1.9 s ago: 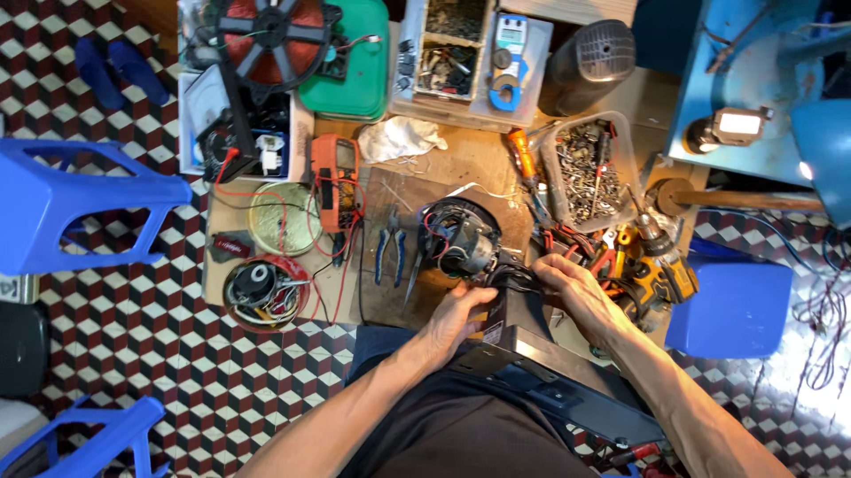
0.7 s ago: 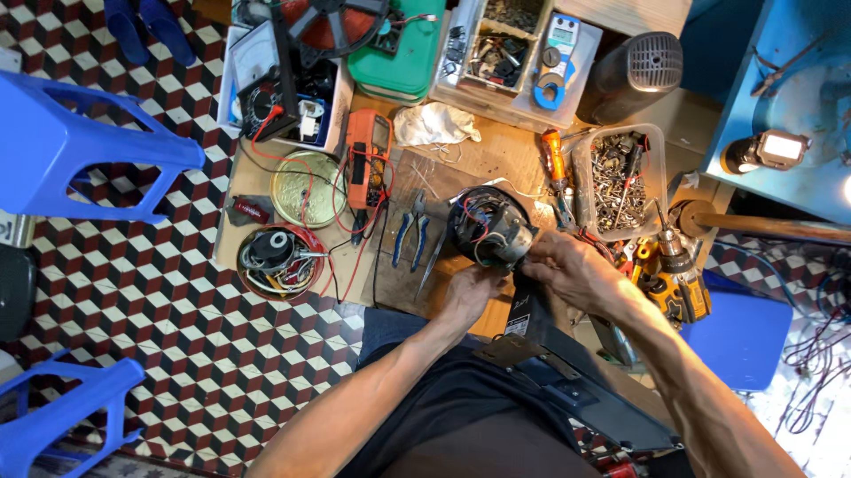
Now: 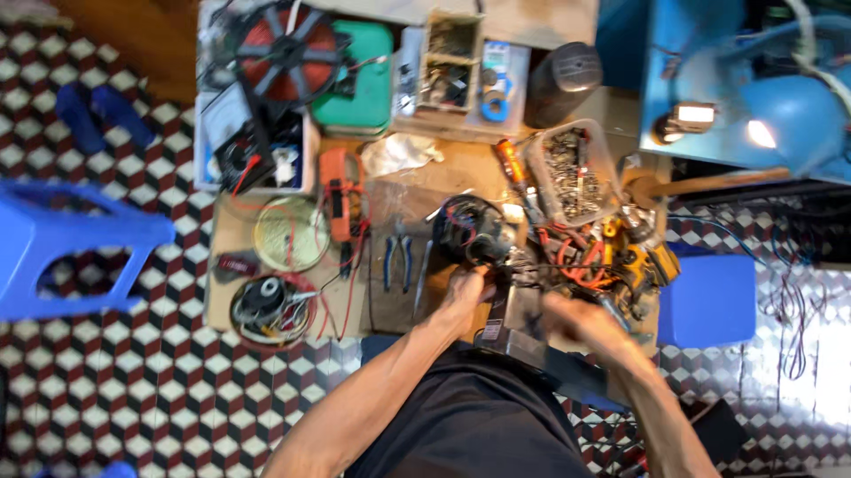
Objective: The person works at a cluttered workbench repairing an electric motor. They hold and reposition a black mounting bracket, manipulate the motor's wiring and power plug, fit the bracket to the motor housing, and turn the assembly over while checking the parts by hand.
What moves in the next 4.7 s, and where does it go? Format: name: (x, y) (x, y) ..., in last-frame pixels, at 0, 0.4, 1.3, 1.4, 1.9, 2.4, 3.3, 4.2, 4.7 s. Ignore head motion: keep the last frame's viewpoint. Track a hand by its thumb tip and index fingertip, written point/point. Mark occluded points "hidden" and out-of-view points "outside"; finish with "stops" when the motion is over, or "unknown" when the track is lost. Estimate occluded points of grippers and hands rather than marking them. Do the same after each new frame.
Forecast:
left hand: (486, 262)/(485, 260) (481, 272)/(491, 275) (490, 305)/(492, 291) (491, 308)/(493, 296) (504, 276)/(491, 269) (487, 268)/(491, 278) (500, 288)/(500, 276) (483, 273)/(485, 275) (500, 270)/(509, 285)
right hand: (547, 297)/(541, 323) (512, 324)/(526, 315) (525, 316)/(538, 302) (523, 314)/(537, 292) (523, 309)/(533, 290) (532, 307)/(541, 308) (552, 306)/(554, 293) (551, 296)/(553, 285) (549, 314)/(557, 282)

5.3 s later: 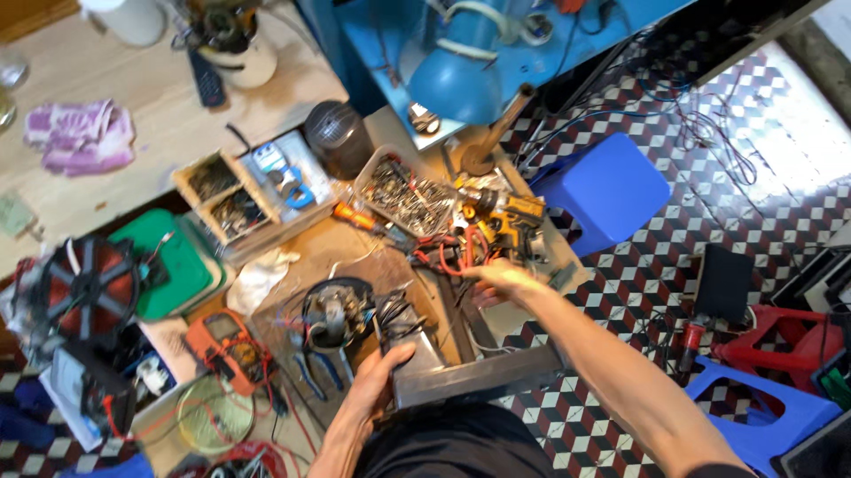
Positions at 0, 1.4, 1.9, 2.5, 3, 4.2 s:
electric fan motor with black mounting bracket: (415, 352) (415, 337) (416, 339) (417, 336) (414, 337) (433, 323)
yellow cordless drill: (509, 216) (526, 198) (411, 168) (397, 169) stops
thin black cable tie: hidden hidden hidden (496, 201) (615, 288) hidden
left hand: (407, 348)/(417, 341) (410, 335)/(416, 332) (408, 336)/(415, 331) (409, 331)/(417, 328) (402, 337)/(408, 334) (357, 327)/(371, 321)
right hand: (467, 265)/(467, 274) (514, 243)/(531, 242) (432, 199)/(439, 182) (510, 228)/(508, 232) (673, 292)/(670, 301) (448, 386)/(438, 393)

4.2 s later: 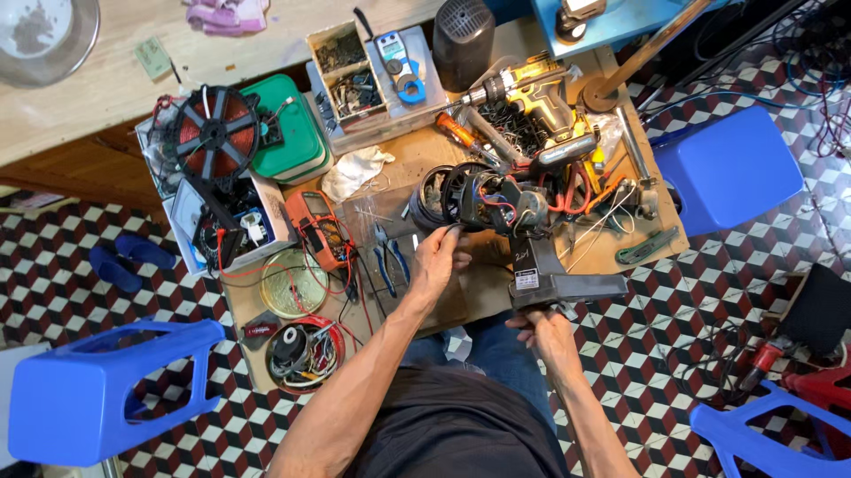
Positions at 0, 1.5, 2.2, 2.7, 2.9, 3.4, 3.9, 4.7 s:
electric fan motor with black mounting bracket: (529, 246) (526, 184) (551, 207) (538, 234) (514, 265) (472, 277) (468, 252) (483, 227)
black power cord with white plug: hidden (478, 186) (509, 201) (502, 216) (488, 230) (449, 249) (437, 259) (457, 244)
left hand: (454, 230)/(465, 230) (454, 236)/(466, 230) (506, 209)/(490, 214) (510, 222)/(488, 216) (483, 238)/(468, 239) (431, 267)/(435, 268) (426, 263)/(424, 265) (451, 247)/(451, 248)
right hand: (530, 311)/(516, 318) (527, 178)/(519, 206) (543, 193)/(542, 230) (512, 228)/(508, 235) (492, 250)/(494, 231) (453, 272)/(461, 243) (464, 249)/(444, 254) (522, 204)/(519, 209)

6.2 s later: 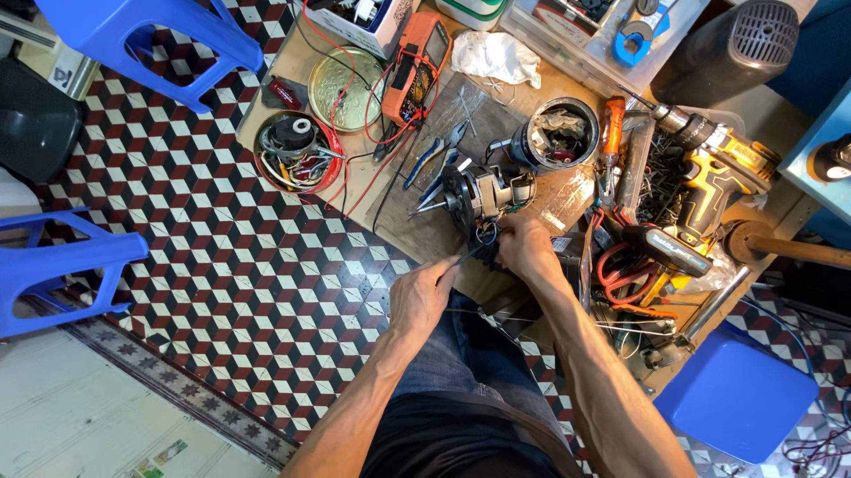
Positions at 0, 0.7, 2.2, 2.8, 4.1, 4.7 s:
black power cord with white plug: (481, 243) (484, 233) (481, 243) (488, 244) (574, 244) (506, 228)
left hand: (455, 269)/(456, 256) (472, 246)/(470, 246) (476, 290)/(471, 285) (440, 317)/(432, 338) (464, 267)/(457, 263) (619, 358)/(620, 354)
right hand: (506, 233)/(498, 221) (504, 233)/(502, 226) (515, 210)/(514, 198) (558, 188)/(557, 185) (687, 217)/(668, 228) (544, 255)/(562, 239)

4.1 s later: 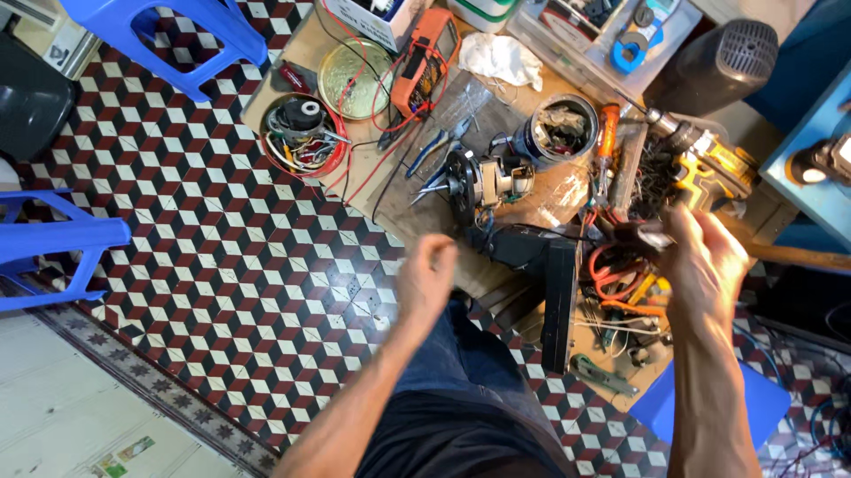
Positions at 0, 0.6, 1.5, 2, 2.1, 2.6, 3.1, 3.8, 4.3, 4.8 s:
electric fan motor with black mounting bracket: (521, 250) (521, 250) (521, 250) (521, 250) (521, 250) (521, 250) (514, 250) (516, 250) (503, 259) (483, 260)
black power cord with white plug: (572, 232) (507, 218) (516, 218) (520, 225) (525, 229) (535, 232) (549, 188) stops
left hand: (464, 256)/(456, 253) (609, 349)/(610, 345) (487, 215)/(488, 221) (485, 214)/(486, 223) (492, 218)/(493, 225) (465, 235)/(474, 232) (488, 238)/(449, 209) (470, 244)/(479, 248) (461, 244)/(488, 242) (447, 240)/(462, 233)
right hand: (677, 210)/(659, 221) (542, 245)/(559, 233) (514, 236)/(524, 243) (501, 267)/(511, 266) (507, 252)/(514, 256) (559, 363)/(560, 362) (605, 278)/(632, 249) (552, 210)/(580, 196) (543, 235)/(572, 219) (525, 239)/(560, 237)

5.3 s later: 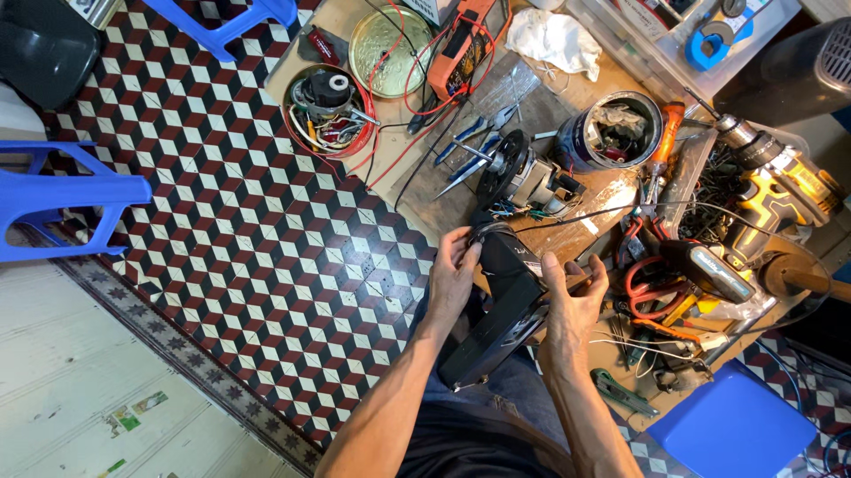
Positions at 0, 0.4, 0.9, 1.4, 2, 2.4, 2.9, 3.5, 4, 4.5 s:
black power cord with white plug: (585, 215) (585, 215) (585, 215) (585, 215) (585, 215) (585, 215) (607, 237) (588, 228) (582, 230) (573, 227)
left hand: (478, 244)/(472, 231) (472, 240)/(467, 226) (470, 237)/(459, 214) (474, 235)/(467, 223) (472, 240)/(465, 227) (468, 247)/(464, 234) (461, 250)/(454, 246) (467, 244)/(461, 228) (474, 265)/(465, 259) (480, 252)/(470, 234)
right hand: (551, 260)/(592, 255) (615, 265)/(580, 260) (524, 231)/(509, 228) (525, 230)/(522, 223) (518, 237)/(509, 237) (511, 240)/(497, 246) (552, 240)/(538, 243) (519, 241)/(500, 227) (524, 236)/(503, 230) (524, 235)/(506, 231)

